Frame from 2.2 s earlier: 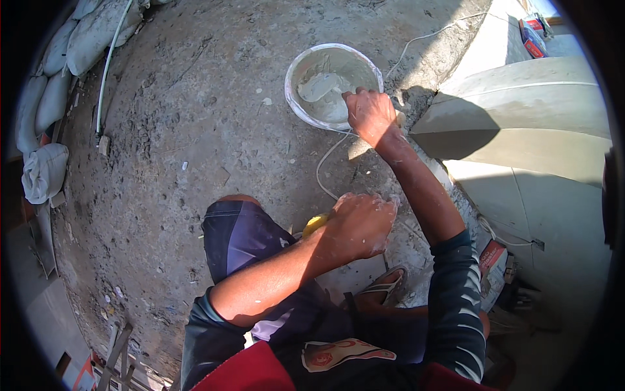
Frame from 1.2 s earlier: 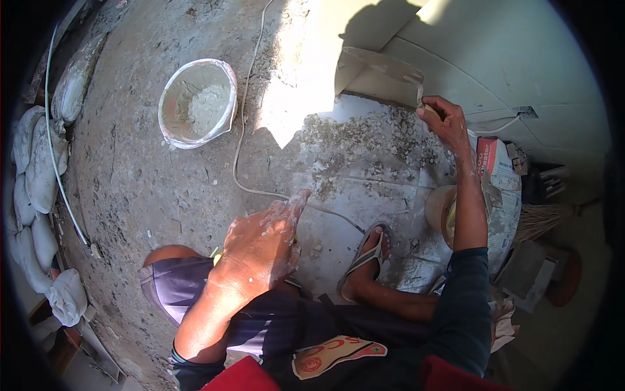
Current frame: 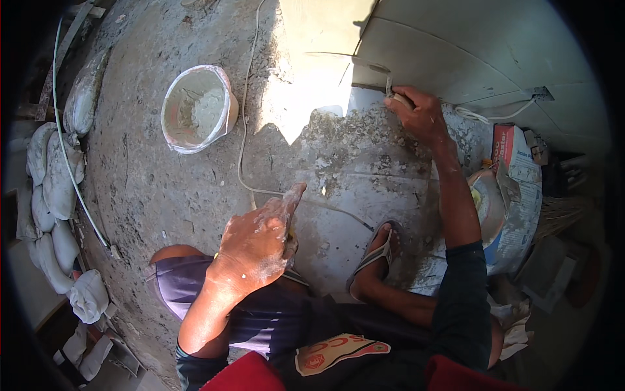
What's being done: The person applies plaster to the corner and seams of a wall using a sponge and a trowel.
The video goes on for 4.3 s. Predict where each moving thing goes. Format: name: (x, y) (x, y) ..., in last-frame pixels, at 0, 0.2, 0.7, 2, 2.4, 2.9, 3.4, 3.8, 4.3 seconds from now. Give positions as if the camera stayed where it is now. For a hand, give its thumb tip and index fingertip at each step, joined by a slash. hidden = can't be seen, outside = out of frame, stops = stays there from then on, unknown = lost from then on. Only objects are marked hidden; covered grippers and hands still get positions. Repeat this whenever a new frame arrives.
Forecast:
metal trowel with wooden handle: (369, 65) (387, 46) (378, 64) (357, 84) (384, 22) (388, 24) (361, 94) (404, 24) (355, 52)
yellow sponge: (267, 243) (284, 238) (288, 237) hidden hidden (283, 234) (282, 235) (285, 231) (224, 253)
right hand: (388, 101)/(392, 91) (404, 97)/(409, 84) (400, 102)/(403, 91) (374, 104)/(378, 100) (406, 84)/(412, 73) (413, 78)/(416, 69) (376, 117)/(381, 107) (426, 90)/(430, 77) (383, 88)/(389, 77)

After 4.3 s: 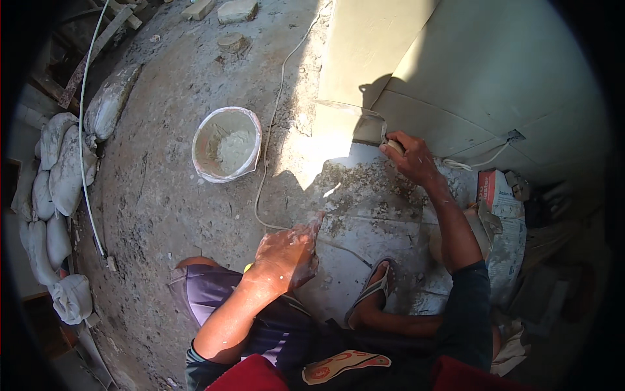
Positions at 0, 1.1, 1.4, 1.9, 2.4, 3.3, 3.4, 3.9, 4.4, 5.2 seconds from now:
metal trowel with wooden handle: (366, 115) (368, 115) (378, 85) (395, 83) (357, 105) (334, 130) (294, 127) (229, 149) (261, 136) (368, 133)
yellow sponge: (249, 268) (253, 269) (248, 276) (252, 273) (253, 274) (260, 271) (262, 270) (265, 267) (251, 274) (246, 276)
left hand: (307, 255)/(319, 209) (306, 253)/(313, 209) (305, 257)/(305, 219) (310, 257)/(313, 216) (304, 257)/(312, 212) (314, 253)/(313, 227) (314, 254)/(315, 231) (306, 250)/(306, 237) (299, 260)/(301, 239) (297, 265)/(305, 225)
right hand: (386, 145)/(390, 136) (387, 144)/(393, 135) (397, 125)/(398, 125) (413, 126)/(419, 120) (372, 140)/(374, 135) (355, 157)/(358, 150) (326, 155)/(329, 146) (242, 152)/(242, 150) (287, 158)/(287, 143) (389, 157)/(394, 149)

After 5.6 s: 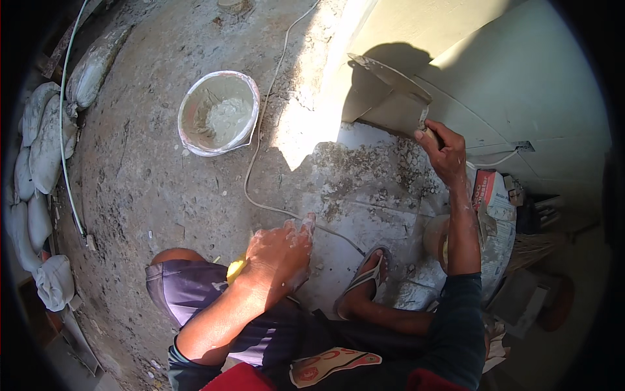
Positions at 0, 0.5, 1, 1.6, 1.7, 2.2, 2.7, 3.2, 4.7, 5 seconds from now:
metal trowel with wooden handle: (407, 86) (419, 75) (418, 73) (369, 118) (386, 105) (416, 90) hidden hidden (498, 52) hidden
yellow sponge: (236, 269) (232, 271) (233, 272) (238, 268) (238, 266) (242, 246) (271, 221) (294, 201) (287, 211) (290, 213)
left hand: (295, 258)/(306, 210) (296, 256)/(309, 213) (298, 255)/(311, 212) (300, 254)/(312, 211) (300, 252)/(312, 209) (305, 237)/(314, 199) (312, 199)/(318, 191) (311, 193)/(319, 160) (306, 201)/(315, 167) (308, 201)/(317, 170)
right hand: (415, 132)/(421, 122) (429, 122)/(433, 115) (434, 118)/(435, 111) (383, 143)/(388, 135) (400, 137)/(405, 129) (435, 129)/(437, 118) unknown

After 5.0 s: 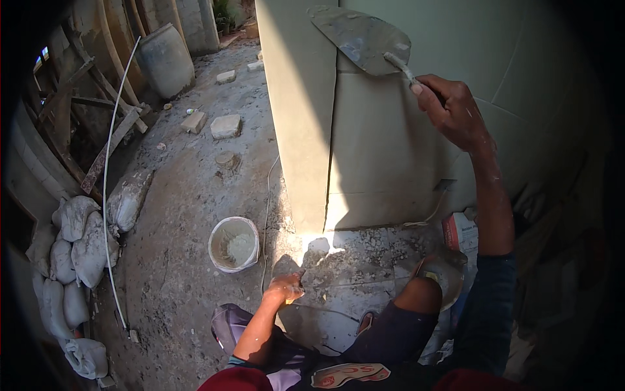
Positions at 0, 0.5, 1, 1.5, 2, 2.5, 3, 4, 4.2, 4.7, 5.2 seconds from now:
metal trowel with wooden handle: (379, 51) (342, 196) (358, 111) (363, 99) (338, 171) (338, 182) (332, 223) (322, 228) (328, 230) (305, 208) (290, 239)
yellow sponge: (290, 299) hidden hidden hidden (260, 310) (255, 318) (244, 327) (270, 322) (276, 324) (280, 322) (263, 316)
left hand: (299, 289)/(303, 268) (291, 300)/(292, 273) (293, 298)/(295, 270) (297, 296)/(297, 270) (297, 299)/(296, 279) (290, 310)/(289, 287) (282, 316)/(280, 291) (300, 306)/(301, 298) (306, 306)/(305, 297) (304, 309)/(304, 303) (282, 293)/(285, 290)
right hand: (417, 91)/(421, 97) (363, 210)/(367, 205) (387, 142)/(389, 142) (391, 130)/(396, 129) (364, 188)/(371, 187) (364, 201)/(368, 194) (348, 231)/(351, 227) (344, 240)/(346, 232) (341, 242)/(345, 237) (322, 224)/(323, 216) (293, 253)/(299, 256)

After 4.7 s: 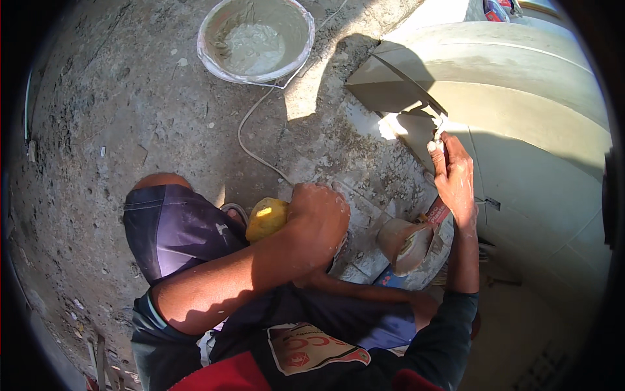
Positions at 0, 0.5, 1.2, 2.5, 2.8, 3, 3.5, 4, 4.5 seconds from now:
metal trowel with wooden handle: (425, 96) (351, 96) (333, 101) (333, 100) (329, 99) (330, 96) (340, 97) (346, 97) (356, 96)
yellow sponge: (268, 219) (242, 195) hidden hidden hidden hidden (272, 123) stops
left hand: (323, 224)/(322, 209) (309, 183)/(310, 175) unknown
right hand: (430, 137)/(434, 128) (340, 117)/(341, 125) (306, 99)/(302, 109) (303, 94)/(296, 106) (303, 95)/(297, 105) (300, 91)/(292, 105) (307, 92)/(299, 103) (310, 93)/(303, 103) (317, 95)/(313, 105)

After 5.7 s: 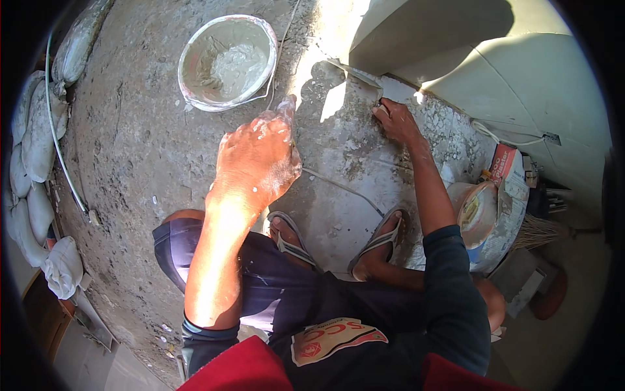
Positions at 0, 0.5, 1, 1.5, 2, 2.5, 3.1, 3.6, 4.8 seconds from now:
metal trowel with wooden handle: (366, 78) (392, 68) (368, 78) (396, 64) (337, 81) (352, 66) (344, 53) stops
yellow sponge: hidden hidden hidden hidden (287, 147) (273, 146) (265, 146) (262, 144) hidden
left hand: (282, 148)/(279, 118) (292, 150)/(285, 120) (295, 153)/(286, 124) (293, 151)/(286, 125) (280, 148)/(276, 118) (265, 149)/(260, 105) (255, 154)/(257, 105) (254, 153)/(253, 96) (255, 142)/(250, 94)
right hand: (376, 107)/(380, 103) (402, 103)/(402, 97) (383, 103)/(386, 100) (408, 98)/(411, 95) (313, 102)/(319, 108) (309, 86)/(308, 98) (303, 76)/(304, 89) (305, 70)/(306, 84) (311, 67)/(307, 79)

